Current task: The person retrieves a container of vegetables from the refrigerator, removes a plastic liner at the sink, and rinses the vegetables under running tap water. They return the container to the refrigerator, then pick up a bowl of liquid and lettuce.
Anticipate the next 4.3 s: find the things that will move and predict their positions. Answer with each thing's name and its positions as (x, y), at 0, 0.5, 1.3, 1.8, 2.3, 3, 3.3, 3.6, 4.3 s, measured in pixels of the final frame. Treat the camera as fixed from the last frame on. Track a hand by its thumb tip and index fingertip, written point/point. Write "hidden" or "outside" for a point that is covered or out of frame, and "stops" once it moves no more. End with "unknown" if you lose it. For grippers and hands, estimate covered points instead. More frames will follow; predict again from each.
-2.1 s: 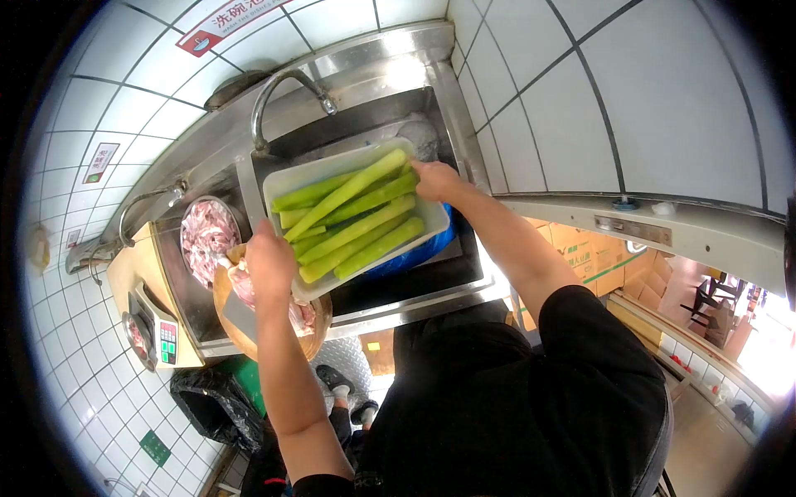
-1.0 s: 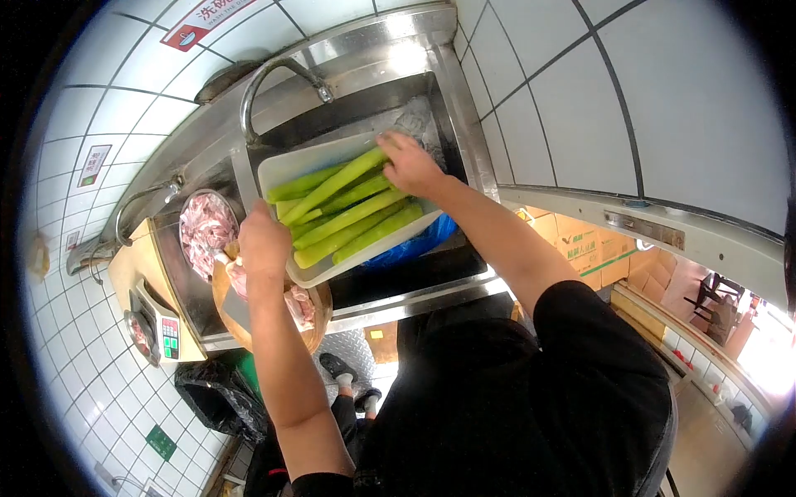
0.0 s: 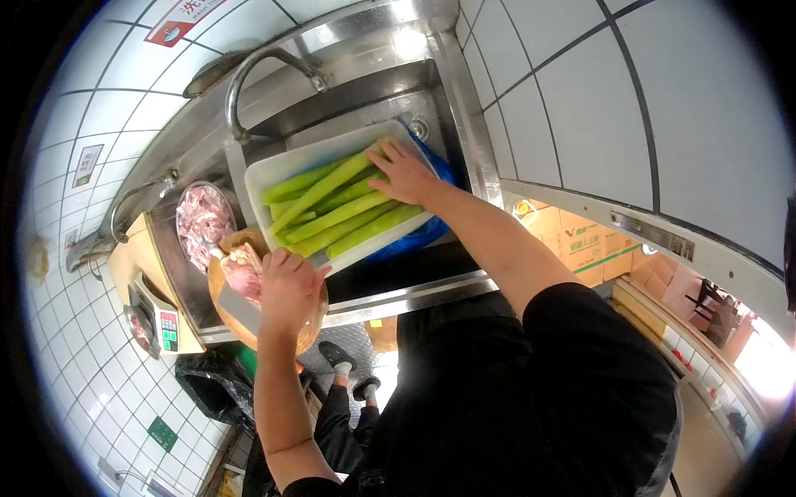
translucent plastic container of green vegetable stalks: (345, 198) (348, 186) (343, 145) (348, 138) (356, 145) (379, 139) (387, 137) (321, 197) (357, 258)
left hand: (325, 273)/(311, 276) (371, 261)/(356, 264) (400, 217)/(391, 221) (436, 215)/(426, 215) (439, 216)/(429, 219) (462, 219)/(458, 215) (470, 222)/(464, 216) (406, 269)/(398, 268) (419, 337)/(414, 342)
right hand: (372, 183)/(371, 149) (385, 178)/(388, 146) (394, 167)/(399, 136) unknown

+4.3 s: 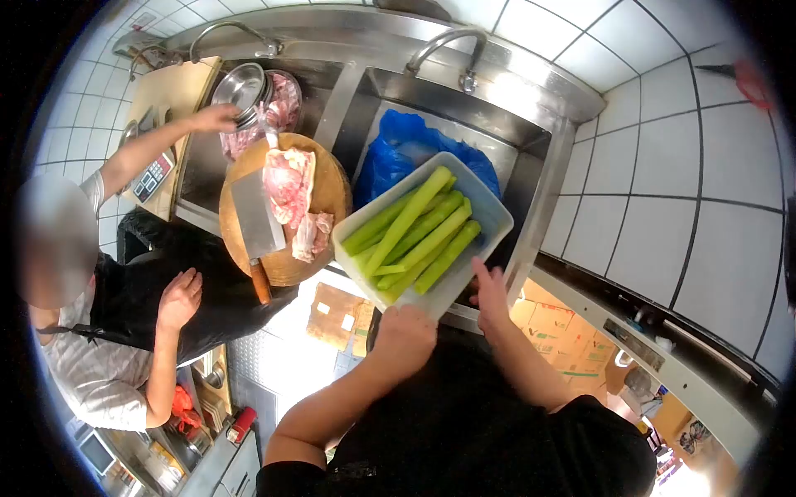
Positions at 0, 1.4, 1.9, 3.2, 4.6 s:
translucent plastic container of green vegetable stalks: (422, 235) (400, 166) (401, 155) (393, 171) (395, 168)
left hand: (431, 332)/(422, 335) (408, 237)/(410, 224) (412, 226)/(410, 211) (413, 240)/(413, 227) (413, 237)/(413, 225)
right hand: (477, 263)/(481, 268) (453, 128)/(463, 127) (474, 73)/(483, 76) (388, 110)/(389, 104) (380, 183)/(395, 175)

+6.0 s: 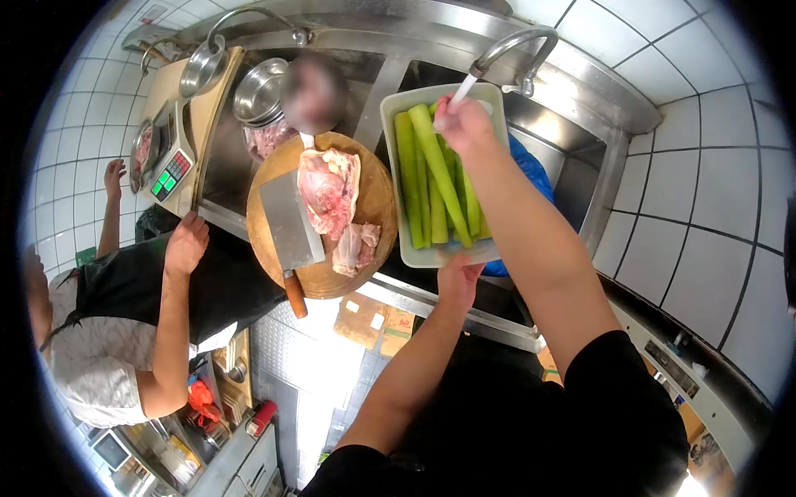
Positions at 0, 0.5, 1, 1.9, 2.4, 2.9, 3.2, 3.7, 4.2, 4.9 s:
right hand: (447, 107)/(448, 98) (451, 107)/(450, 100) (448, 126)/(449, 124) (508, 166)/(503, 150) (507, 169)/(506, 154) stops

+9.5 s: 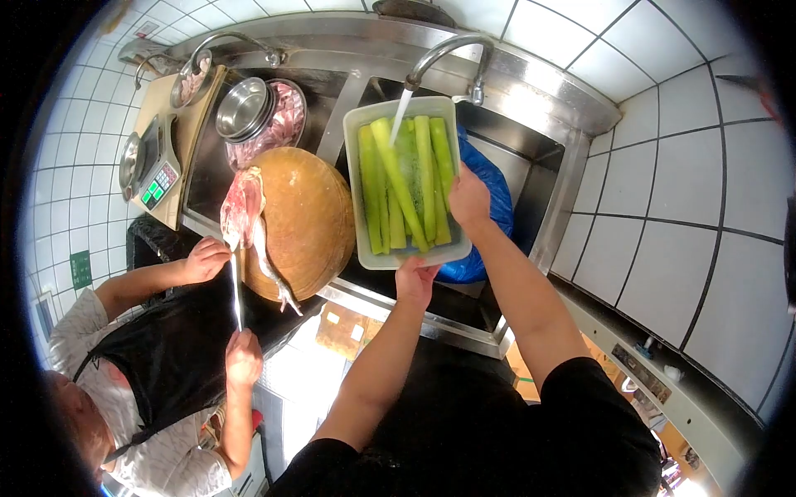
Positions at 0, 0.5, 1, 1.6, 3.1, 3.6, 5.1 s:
right hand: (457, 177)/(459, 163) (456, 178)/(458, 163) (458, 179)/(456, 163) (457, 178)/(458, 164) (443, 143)/(435, 138) (432, 131)/(417, 127) (533, 161)/(513, 156)

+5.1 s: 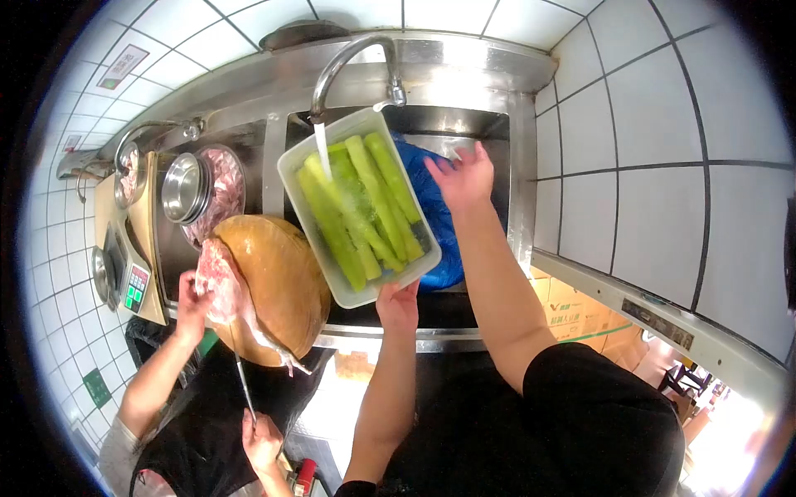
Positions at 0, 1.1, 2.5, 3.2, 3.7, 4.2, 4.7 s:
left hand: (398, 283)/(390, 257) (398, 281)/(401, 269) (398, 277)/(396, 256) (397, 280)/(392, 254) (397, 281)/(397, 261) (398, 281)/(394, 257) (396, 282)/(388, 255)
right hand: (476, 144)/(456, 145) (319, 159)/(316, 158) (372, 222)/(391, 166) (371, 217)/(380, 198) (345, 229)/(362, 179) (366, 223)/(366, 178) (387, 111)/(379, 103)

